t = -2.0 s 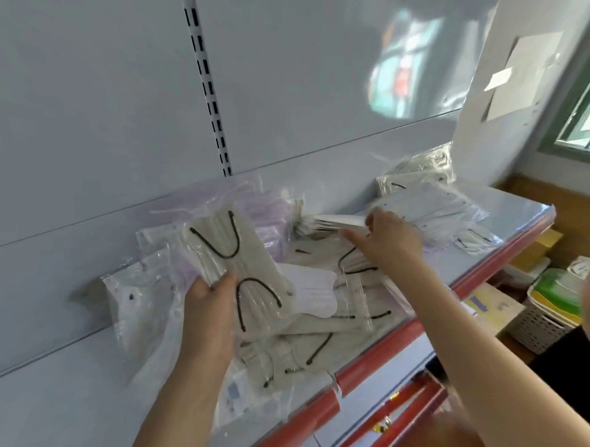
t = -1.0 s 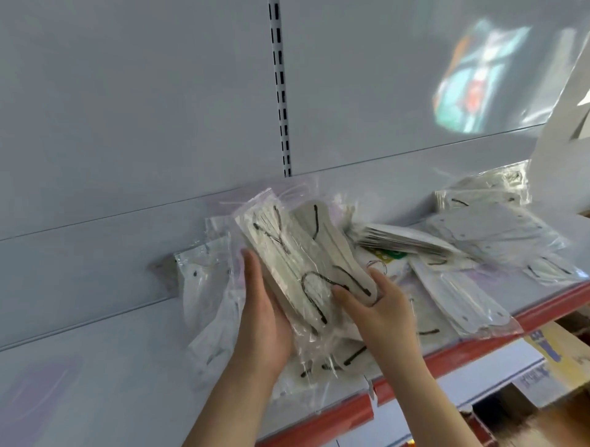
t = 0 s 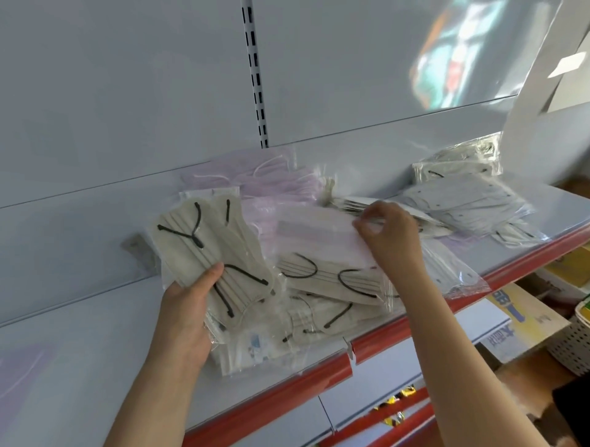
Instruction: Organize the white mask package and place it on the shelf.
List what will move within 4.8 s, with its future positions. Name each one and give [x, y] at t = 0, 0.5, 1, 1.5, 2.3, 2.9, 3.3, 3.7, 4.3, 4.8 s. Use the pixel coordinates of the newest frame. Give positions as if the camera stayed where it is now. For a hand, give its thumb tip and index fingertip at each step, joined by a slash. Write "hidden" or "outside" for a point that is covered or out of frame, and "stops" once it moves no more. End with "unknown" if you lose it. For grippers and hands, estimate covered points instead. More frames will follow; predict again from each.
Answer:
stack of white masks with black loops: [214, 260] [219, 265] [198, 258] [205, 265] [139, 270] [224, 249] [229, 259] [195, 263] [211, 259] [276, 234]
single pale purple mask packet: [323, 235] [352, 247] stops
left hand: [226, 259]/[220, 251] [228, 263]/[225, 255] [211, 270]/[202, 246] [221, 261]/[216, 247] [162, 269]/[153, 248] [270, 260]/[245, 237] [238, 253]/[235, 224] [206, 252]/[198, 236] [216, 241]/[213, 231] [300, 228]/[292, 207]
right hand: [357, 220]/[362, 219] [314, 291]/[321, 249] [342, 240]/[338, 250] [281, 266]/[271, 246] [330, 269]/[343, 274] [255, 264]/[251, 233] [314, 199]/[315, 200] [294, 273]/[315, 254] [330, 221]/[331, 226] [297, 205]/[308, 197]

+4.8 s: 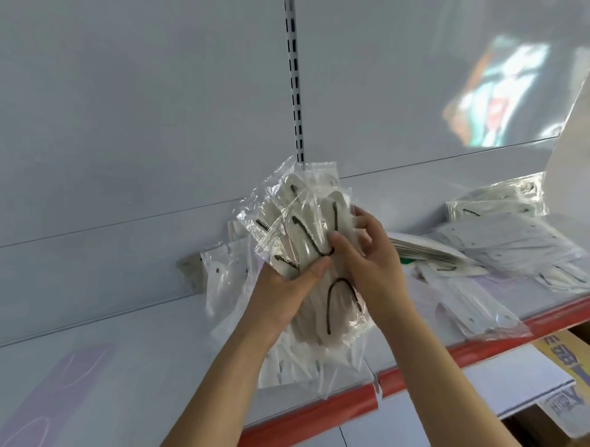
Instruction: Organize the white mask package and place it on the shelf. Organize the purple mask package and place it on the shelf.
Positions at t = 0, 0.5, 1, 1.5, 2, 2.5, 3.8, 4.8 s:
stack of white masks with black loops: [309, 258] [347, 279] [349, 277] [269, 235] outside outside outside hidden
stack of purple masks: [53, 401] [53, 401] [53, 401] [53, 401] [53, 401] [53, 401] [53, 401] [148, 344]
left hand: [330, 256]/[323, 238] [354, 285]/[345, 261] [355, 312]/[346, 275] [255, 282]/[248, 270] outside outside outside [149, 331]/[151, 333]
right hand: [328, 235]/[339, 229] [342, 263]/[355, 236] [357, 266]/[358, 223] [308, 212]/[293, 203] outside outside outside [283, 260]/[288, 230]

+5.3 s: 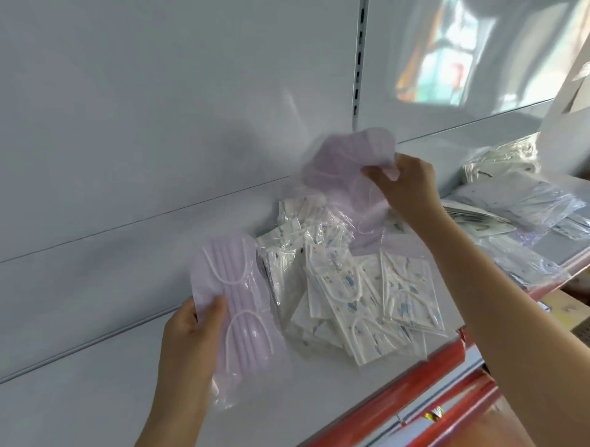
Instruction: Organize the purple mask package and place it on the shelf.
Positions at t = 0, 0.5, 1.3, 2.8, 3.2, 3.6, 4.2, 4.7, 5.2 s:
stack of purple masks: [238, 309] [282, 283] [281, 292] [244, 311] [202, 332] [229, 334] [282, 280] [280, 287] [334, 279]
left hand: [222, 294]/[233, 302] [255, 287]/[262, 272] [280, 280]/[274, 276] [215, 307]/[221, 299] [194, 328]/[182, 313] [213, 308]/[213, 299] [287, 290]/[274, 256] [281, 285]/[268, 266] [313, 249]/[325, 248]
right hand: [365, 169]/[386, 184] [307, 265]/[305, 266] [350, 213]/[350, 186] [249, 280]/[268, 275] [294, 233]/[297, 252] [253, 310]/[266, 308] [331, 245]/[332, 250] [407, 202]/[405, 208] [351, 233]/[346, 233]

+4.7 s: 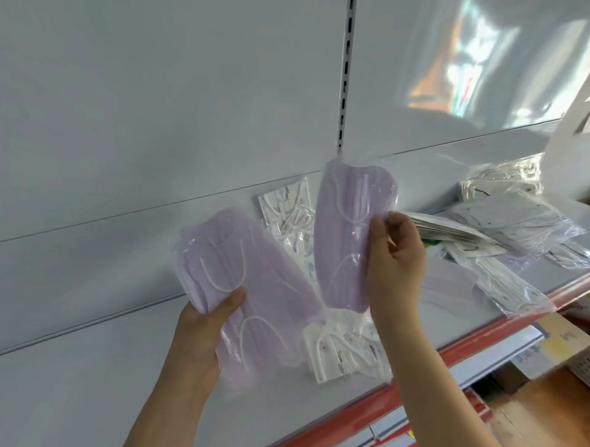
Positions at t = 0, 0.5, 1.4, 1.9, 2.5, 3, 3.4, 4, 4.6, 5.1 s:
stack of purple masks: [244, 295] [297, 292] [354, 253] [382, 270] [354, 255] [360, 267] [344, 261] [337, 238] [378, 258] [324, 236]
single pale purple mask packet: [447, 288] [447, 288] [376, 254] hidden hidden hidden hidden hidden hidden hidden
single white mask packet with black loops: hidden hidden hidden hidden [468, 252] [468, 252] [457, 260] [379, 295] stops
left hand: [245, 293]/[236, 272] [278, 260]/[295, 259] [351, 242]/[351, 258] [386, 257]/[373, 247] [356, 242]/[343, 229] [362, 252]/[349, 241] [345, 245]/[332, 235] [339, 220]/[316, 209] [364, 251]/[360, 240] [333, 250]/[323, 223]
right hand: [378, 218]/[374, 225] [320, 245]/[316, 246] [350, 293]/[336, 280] [497, 262]/[506, 261] [506, 170]/[497, 169] [426, 234]/[442, 226] [471, 256]/[471, 259] [451, 265]/[473, 264] [419, 251]/[420, 250] [345, 262]/[372, 201]

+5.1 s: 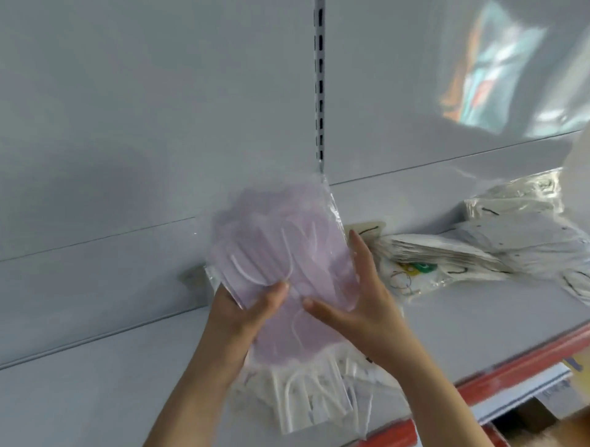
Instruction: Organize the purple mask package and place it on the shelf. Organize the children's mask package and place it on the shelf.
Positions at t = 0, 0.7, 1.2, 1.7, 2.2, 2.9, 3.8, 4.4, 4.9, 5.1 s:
stack of purple masks: [284, 272] [215, 312] [17, 411] outside hidden outside hidden hidden hidden hidden
stack of printed children's masks: [309, 394] [309, 394] hidden hidden hidden hidden hidden [283, 343] [160, 394] [144, 397]
left hand: [290, 290]/[284, 257] [223, 340]/[214, 303] [11, 438]/outside outside unknown
right hand: [302, 304]/[346, 229] [213, 356]/[223, 347] outside/[28, 422] outside unknown

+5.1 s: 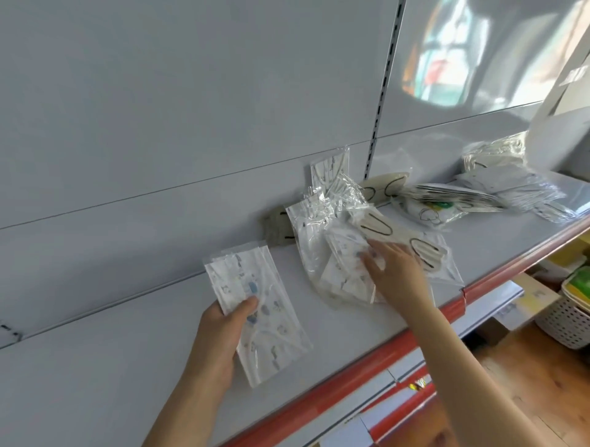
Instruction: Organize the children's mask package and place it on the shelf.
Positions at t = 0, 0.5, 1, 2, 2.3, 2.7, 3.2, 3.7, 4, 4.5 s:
stack of printed children's masks: [258, 309] [275, 322] [266, 325] [239, 331] [203, 337] [197, 339] [217, 331] [164, 314] [167, 366] [147, 367]
left hand: [257, 301]/[257, 293] [252, 286]/[272, 288] [257, 302]/[262, 300] [201, 292]/[234, 297] [200, 333]/[201, 323] [196, 335]/[197, 323] [206, 321]/[211, 314] [179, 325]/[167, 292] [181, 351]/[174, 332] [139, 348]/[140, 336]
right hand: [360, 254]/[368, 242] [323, 284]/[305, 274] [344, 265]/[338, 254] [267, 305]/[278, 274] [283, 291]/[323, 262] [354, 268]/[376, 248] [305, 269]/[310, 235] [193, 317]/[224, 252] [163, 335]/[164, 284] [244, 308]/[257, 309]

